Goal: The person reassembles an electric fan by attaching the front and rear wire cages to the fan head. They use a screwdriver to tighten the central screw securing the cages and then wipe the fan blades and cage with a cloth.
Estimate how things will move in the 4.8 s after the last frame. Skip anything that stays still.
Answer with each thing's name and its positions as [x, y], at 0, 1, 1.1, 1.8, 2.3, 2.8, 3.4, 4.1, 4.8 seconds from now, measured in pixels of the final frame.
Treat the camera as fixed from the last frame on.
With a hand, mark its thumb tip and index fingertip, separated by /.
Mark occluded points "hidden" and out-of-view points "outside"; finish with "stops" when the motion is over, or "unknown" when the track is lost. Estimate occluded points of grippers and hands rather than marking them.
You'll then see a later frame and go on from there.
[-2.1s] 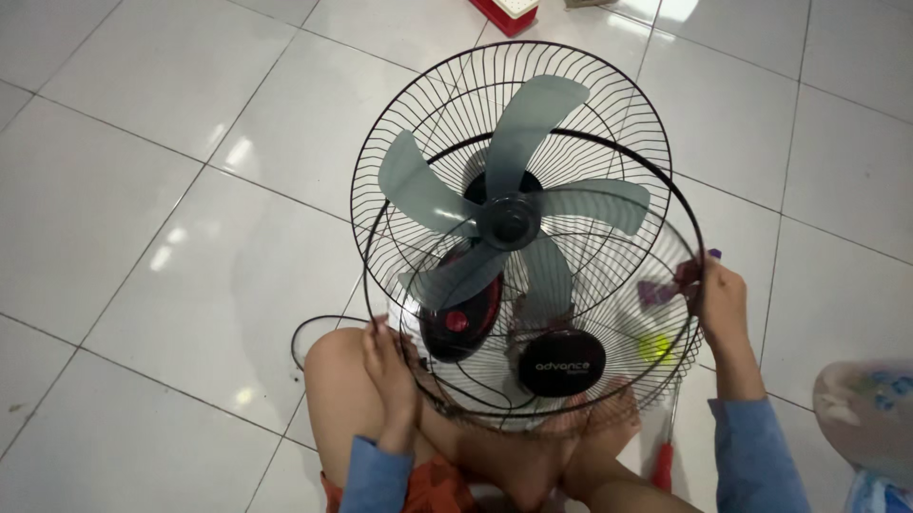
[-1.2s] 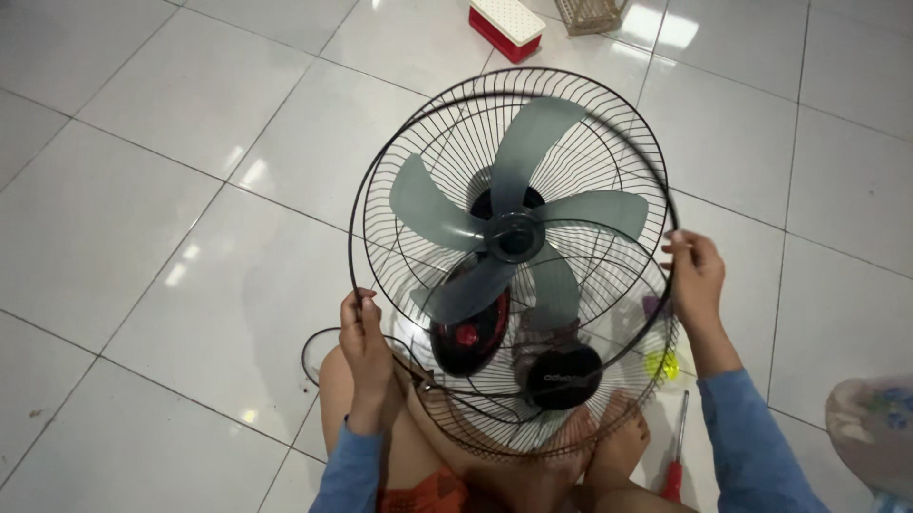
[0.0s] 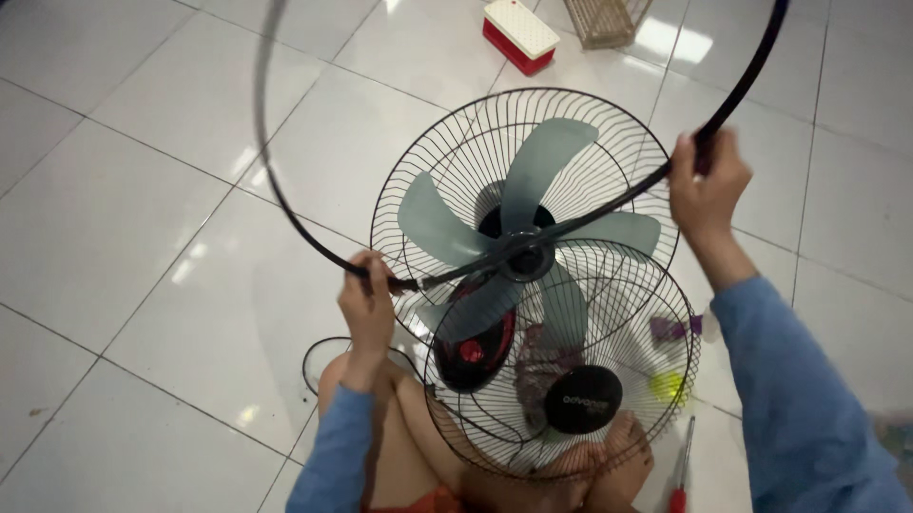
black plastic fan rim ring: [521, 71] [633, 346] [599, 330] [361, 270] [377, 328] [318, 309] [254, 239] [540, 118] [519, 125]
left hand: [371, 260]/[374, 255] [409, 318]/[422, 310] [401, 323]/[415, 314] [384, 431]/[399, 434] [405, 478]/[418, 500] [377, 465]/[400, 464] [231, 445]/[263, 434] [383, 268]/[375, 235] [382, 224]/[369, 195]
right hand: [685, 133]/[696, 140] [692, 214]/[692, 209] [679, 219]/[680, 215] [547, 244]/[558, 246] [504, 254]/[516, 259] [494, 274]/[508, 272] [501, 274]/[496, 275] [642, 229]/[682, 200] [638, 228]/[665, 198]

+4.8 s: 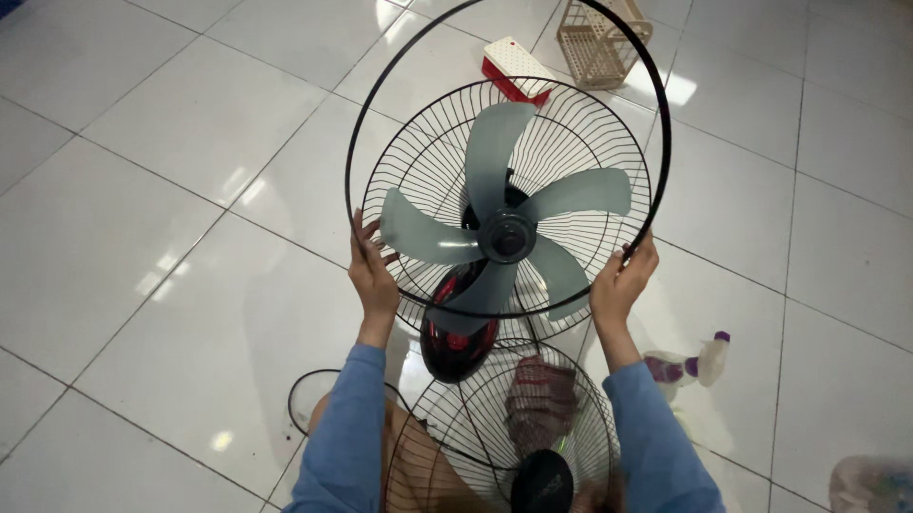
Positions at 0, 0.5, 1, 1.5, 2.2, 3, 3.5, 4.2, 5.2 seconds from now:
black plastic fan rim ring: [508, 150] [515, 201] [519, 202] [518, 222] [504, 214] [470, 225] [397, 267] stops
front wire fan cage with black logo cap: [511, 449] [511, 449] [511, 449] [511, 449] [511, 449] [511, 449] [512, 459] [509, 486] outside
electric fan with grey blades and rear cage: [506, 237] [506, 237] [506, 237] [526, 251] [506, 237] [482, 256] stops
left hand: [368, 239]/[357, 210] [382, 267]/[361, 235] [373, 192]/[378, 186] [398, 169]/[396, 168] [384, 148]/[381, 139] [365, 212]/[334, 180] [433, 410]/[410, 381] [400, 443]/[380, 412] outside
right hand: [620, 254]/[647, 225] [648, 239]/[665, 210] [666, 197]/[658, 205] [668, 194]/[663, 193] [647, 213]/[649, 207] [634, 263]/[632, 255] [576, 375]/[571, 363] [578, 351]/[580, 325] outside/[187, 507]

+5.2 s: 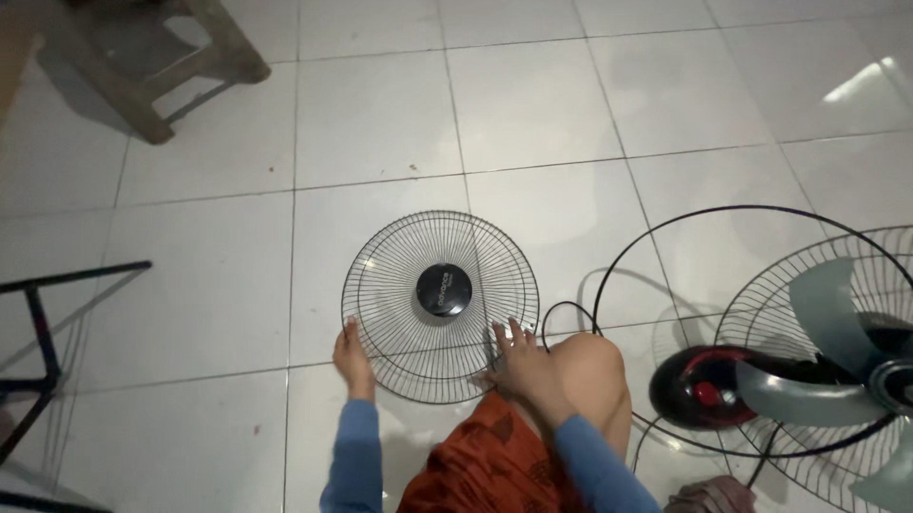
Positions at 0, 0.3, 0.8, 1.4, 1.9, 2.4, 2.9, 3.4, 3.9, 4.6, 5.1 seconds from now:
black plastic fan rim ring: [756, 331] [756, 331] [735, 345] [728, 368] outside [855, 417] [909, 435] [857, 413] [854, 425] [858, 424] [846, 421]
front wire fan cage with black logo cap: [441, 305] [444, 296] outside stops
electric fan with grey blades and rear cage: [893, 383] [893, 383] [893, 383] [893, 383] [893, 383] [893, 383] [893, 383] [893, 383] [893, 383] outside [895, 439]
left hand: [353, 319]/[358, 326] [385, 324]/[354, 332] [523, 280]/[502, 257] [681, 264]/[688, 268] outside outside [865, 260]/[856, 255] [825, 263]/[827, 250] [835, 273]/[837, 262] [818, 282]/[823, 272] [771, 308]/[778, 293]
right hand: [481, 379]/[497, 325] [491, 368]/[499, 317] [587, 329]/[595, 300] outside outside outside outside outside outside outside outside

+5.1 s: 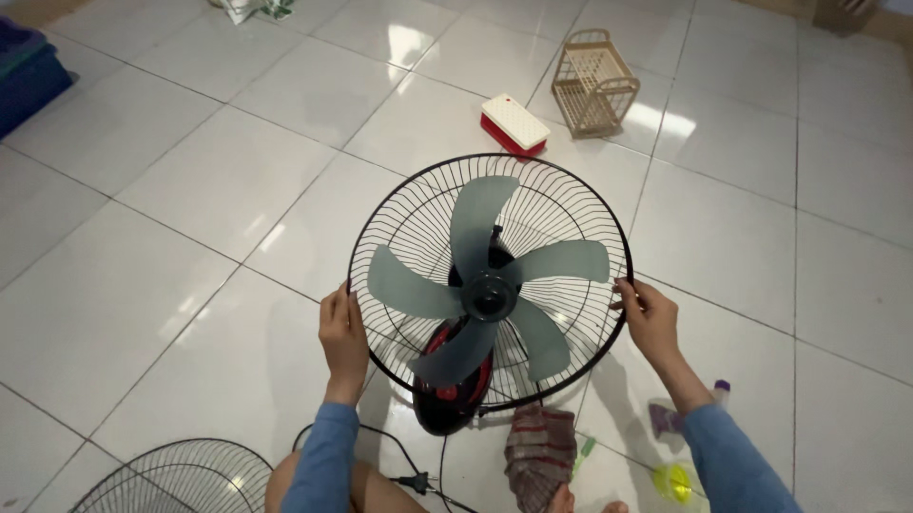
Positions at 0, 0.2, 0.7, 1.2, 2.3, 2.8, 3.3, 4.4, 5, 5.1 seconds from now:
black plastic fan rim ring: [489, 282] [487, 284] [480, 263] [484, 262] [488, 261] stops
left hand: [355, 298]/[349, 282] [355, 313]/[351, 300] [383, 362]/[378, 346] [423, 387]/[417, 374] [414, 385]/[407, 371] [400, 377]/[413, 366] [409, 379]/[416, 371] [468, 411]/[469, 407] stops
right hand: [621, 285]/[619, 282] [618, 306]/[610, 302] [575, 354]/[569, 351] [560, 369]/[562, 362] [559, 370]/[564, 364] [544, 384]/[551, 386] [541, 382]/[545, 380] [492, 411]/[489, 409] [489, 410]/[483, 412] [489, 411]/[483, 414]

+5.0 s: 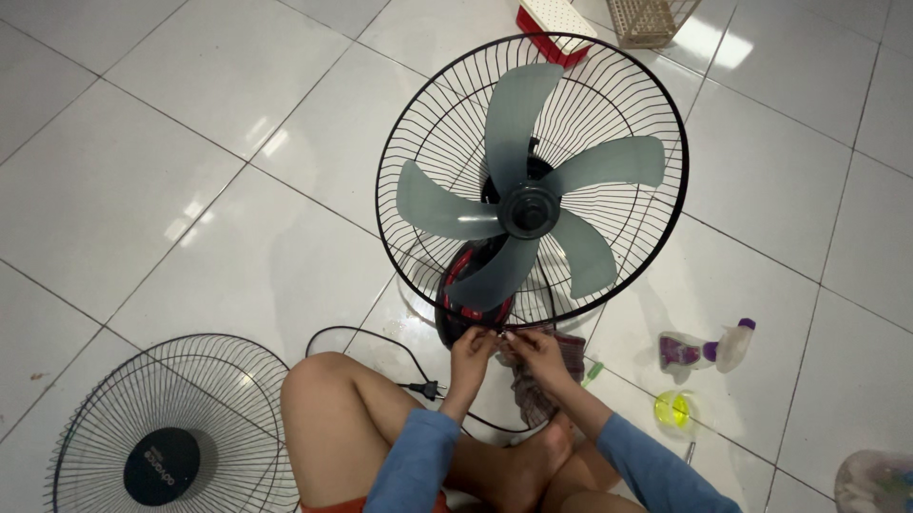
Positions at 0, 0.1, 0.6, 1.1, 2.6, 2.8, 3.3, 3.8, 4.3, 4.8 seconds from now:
front wire fan cage with black logo cap: [171, 449] [171, 449] [171, 449] [171, 449] [102, 414] [166, 355] [224, 234] [561, 230] [524, 212] [531, 214]
left hand: [492, 335]/[494, 335] [492, 336]/[494, 334] [438, 329]/[418, 308] [186, 420]/[142, 413] outside outside outside [415, 327]/[372, 278] [392, 223]/[359, 188] [400, 207]/[365, 169]
right hand: [512, 337]/[504, 338] [511, 338]/[504, 340] [478, 347]/[472, 334] [249, 359]/[243, 333] [262, 304]/[253, 323] [284, 277]/[287, 259] [484, 122]/[468, 122] [785, 174]/[744, 198] [673, 214]/[685, 198] [676, 226]/[695, 209]

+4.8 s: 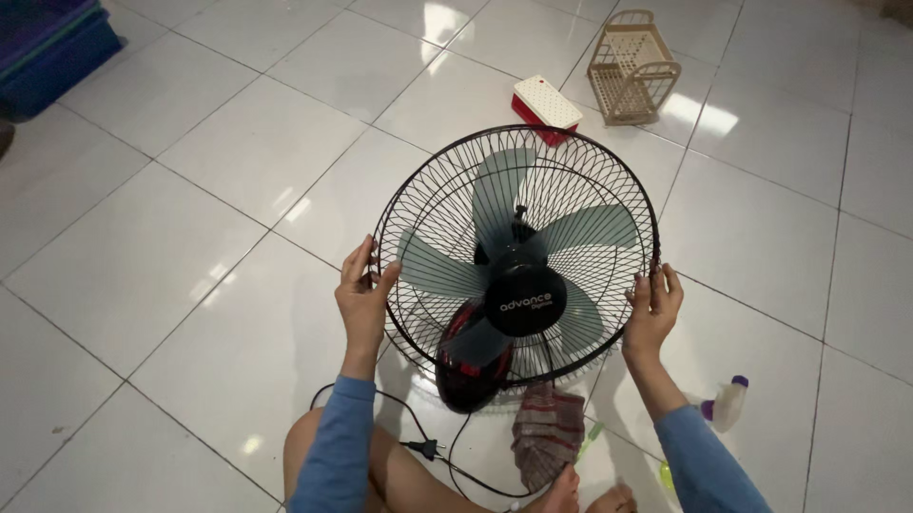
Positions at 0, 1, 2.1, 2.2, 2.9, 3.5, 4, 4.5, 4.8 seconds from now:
left hand: [400, 267]/[371, 236] [401, 264]/[371, 239] [397, 255]/[374, 232] [399, 256]/[374, 232] [403, 247]/[379, 225] [395, 252]/[383, 241] stops
right hand: [645, 281]/[662, 266] [633, 274]/[647, 261] [645, 278]/[655, 262] [646, 277]/[657, 260] [648, 270]/[651, 257] [649, 270]/[648, 258] [649, 268]/[643, 258] stops

